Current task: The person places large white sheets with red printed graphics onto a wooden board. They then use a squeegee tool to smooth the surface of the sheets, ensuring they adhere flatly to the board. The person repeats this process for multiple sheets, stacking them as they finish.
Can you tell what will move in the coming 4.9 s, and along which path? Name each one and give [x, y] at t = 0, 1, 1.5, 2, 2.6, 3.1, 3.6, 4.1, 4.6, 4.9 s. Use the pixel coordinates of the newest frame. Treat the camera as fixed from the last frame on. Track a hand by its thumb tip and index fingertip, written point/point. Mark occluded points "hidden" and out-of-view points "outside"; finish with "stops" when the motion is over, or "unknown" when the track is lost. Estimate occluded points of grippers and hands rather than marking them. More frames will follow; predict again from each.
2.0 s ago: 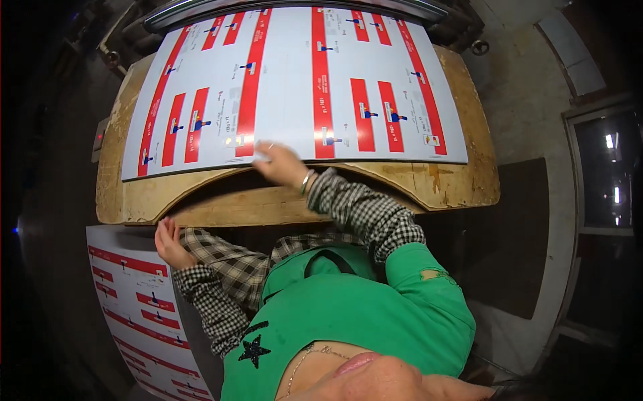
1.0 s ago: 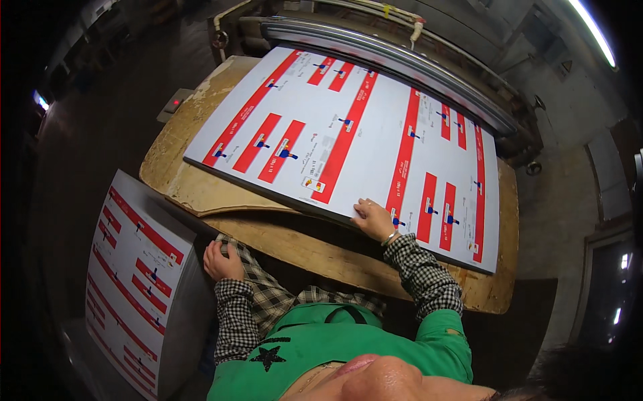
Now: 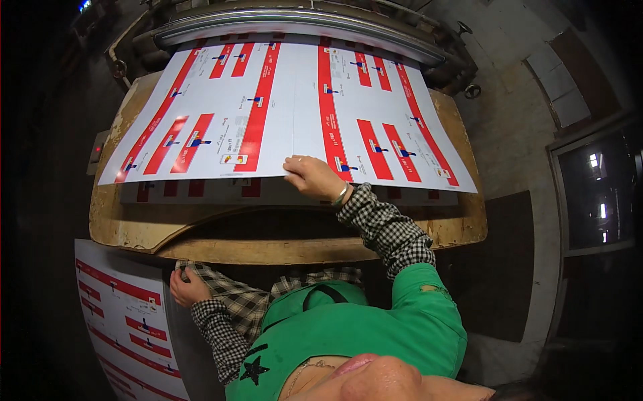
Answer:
white sheet with red print: [295, 100] [307, 53] hidden hidden hidden hidden hidden hidden hidden hidden
white sheet with red print: [281, 190] [281, 190] [284, 106] [285, 119] [281, 93] [280, 59] hidden hidden hidden hidden
white sheet with red print: hidden hidden hidden hidden hidden [286, 104] [289, 99] [297, 87] [307, 49] hidden
white sheet with red print: hidden hidden hidden hidden hidden hidden hidden [294, 146] [299, 112] [302, 115]
right hand: [286, 178]/[291, 174] [284, 209]/[281, 174] [292, 183]/[295, 183] [300, 185]/[303, 183] [298, 185]/[303, 179] [298, 202]/[290, 175] [298, 192]/[293, 180] [281, 185]/[285, 163] [283, 181]/[288, 176] [286, 199]/[291, 192]

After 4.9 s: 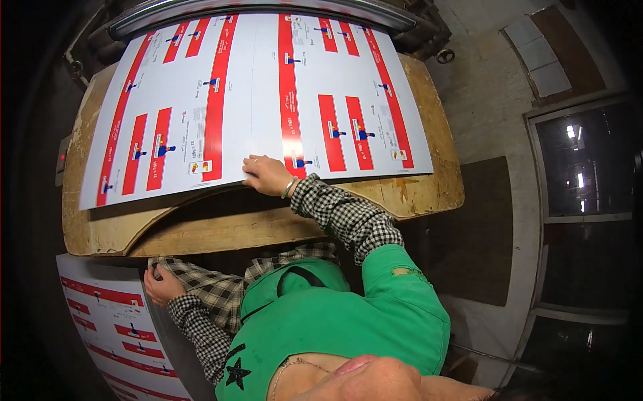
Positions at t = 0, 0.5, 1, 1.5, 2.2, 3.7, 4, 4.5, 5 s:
white sheet with red print: [253, 88] [256, 52] [245, 10] hidden hidden hidden hidden hidden hidden
white sheet with red print: [234, 176] [234, 176] [241, 80] [249, 64] [255, 11] hidden hidden hidden hidden
white sheet with red print: hidden hidden [235, 170] [235, 170] [247, 81] hidden hidden hidden hidden
white sheet with red print: hidden hidden hidden hidden hidden [233, 78] [238, 80] [240, 31] hidden
right hand: [245, 180]/[249, 172] [233, 158]/[235, 135] [238, 159]/[242, 154] [242, 149]/[245, 138] [239, 172]/[241, 165] [248, 166]/[248, 161] [248, 175]/[248, 168] [255, 186]/[242, 153] [254, 180]/[244, 159]

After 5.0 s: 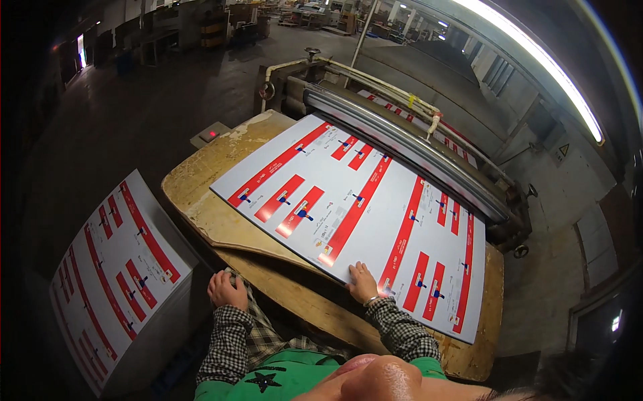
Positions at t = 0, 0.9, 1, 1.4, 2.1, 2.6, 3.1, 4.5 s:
white sheet with red print: [387, 211] [389, 211] [388, 213] [398, 193] hidden hidden hidden hidden
white sheet with red print: hidden hidden hidden [368, 243] [391, 213] [399, 201] [416, 179] hidden
white sheet with red print: hidden hidden hidden hidden hidden [402, 237] [402, 237] [398, 206]
right hand: [348, 286]/[352, 267] [362, 274]/[362, 274] [357, 281]/[358, 280] [353, 266]/[364, 253] [359, 275]/[359, 273] [353, 258]/[363, 253] [337, 285]/[349, 260] [352, 258]/[356, 257]

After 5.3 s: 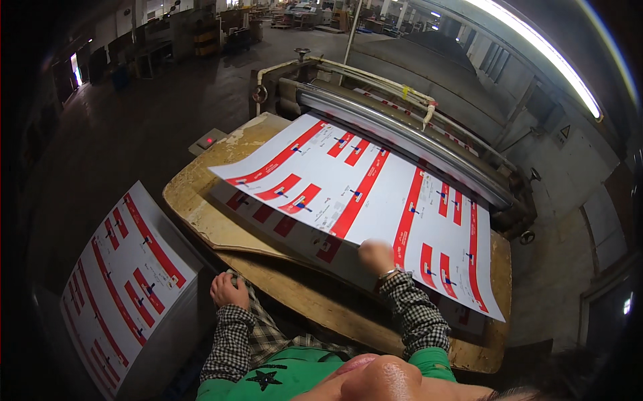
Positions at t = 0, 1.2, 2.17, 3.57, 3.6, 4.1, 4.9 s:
white sheet with red print: [350, 263] [383, 205] hidden hidden hidden hidden hidden
white sheet with red print: hidden hidden [346, 270] [385, 203] [387, 204] [400, 185] hidden
white sheet with red print: hidden hidden hidden hidden hidden [359, 255] [383, 200]
left hand: [238, 280]/[231, 278] [239, 279]/[231, 276] [316, 286]/[309, 266] [286, 287]/[279, 281] [287, 285]/[280, 280] [287, 288]/[285, 284] [289, 287]/[285, 283]
right hand: [360, 248]/[362, 249] [359, 272]/[362, 275] [364, 264]/[365, 264] [358, 271]/[357, 264] [356, 275]/[355, 267] [365, 247]/[375, 241] [362, 254]/[366, 255]

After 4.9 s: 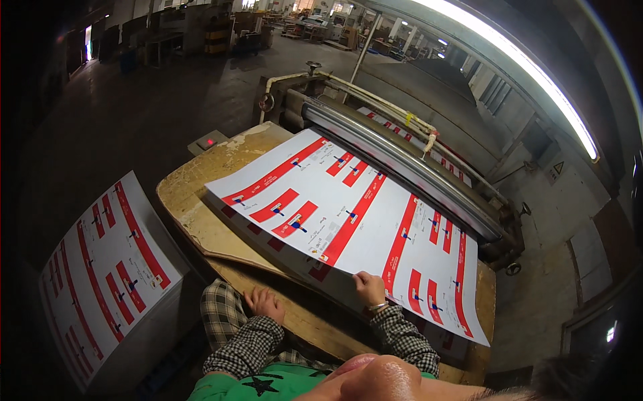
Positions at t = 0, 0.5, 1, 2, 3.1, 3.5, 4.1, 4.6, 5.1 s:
white sheet with red print: [380, 226] [377, 226] [375, 227] [395, 195] hidden hidden hidden hidden hidden
white sheet with red print: hidden hidden [337, 285] [337, 285] [381, 226] [374, 220] [388, 194] hidden hidden
left hand: [276, 302]/[273, 297] [311, 303]/[309, 285] [315, 305]/[312, 280] [265, 238]/[257, 253] [313, 285]/[318, 282] [310, 285]/[312, 289] [316, 285]/[316, 283] [316, 285]/[315, 284] [300, 291]/[302, 293]
right hand: [354, 276]/[357, 277] [341, 296]/[344, 294] [358, 277]/[356, 275] [340, 291]/[343, 281] [343, 289]/[346, 285] [339, 293]/[342, 290] [335, 305]/[338, 283] [334, 307]/[343, 284] [344, 291]/[348, 289]

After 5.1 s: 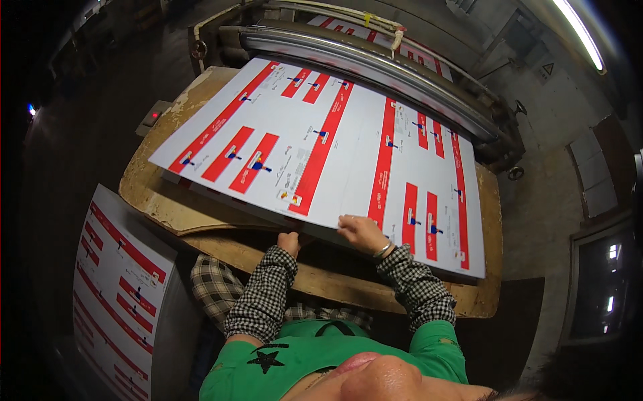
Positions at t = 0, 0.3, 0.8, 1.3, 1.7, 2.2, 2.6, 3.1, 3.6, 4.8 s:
white sheet with red print: [356, 145] [366, 134] [383, 110] hidden hidden hidden hidden hidden hidden hidden
white sheet with red print: hidden [330, 228] [330, 228] [361, 155] [369, 125] [375, 98] hidden hidden hidden hidden
white sheet with red print: hidden hidden hidden hidden [328, 202] [355, 152] [354, 151] [367, 114] hidden hidden
white sheet with red print: hidden hidden hidden hidden hidden [322, 225] [322, 225] [322, 225] [356, 154] [355, 157]
left hand: [295, 232]/[298, 234] [306, 221]/[309, 220] [303, 226]/[303, 220] [296, 227]/[301, 227] [301, 222]/[305, 220] [296, 234]/[302, 235] [301, 229]/[303, 227] [306, 225]/[309, 220] [315, 226]/[316, 220] [323, 238]/[324, 225]
right hand: [340, 230]/[345, 226] [346, 212]/[349, 212] [319, 236]/[326, 221] [325, 232]/[330, 229] [325, 202]/[335, 194] [331, 214]/[331, 206] [323, 235]/[324, 224] [327, 242]/[325, 210] [330, 233]/[330, 209] [335, 232]/[334, 227]

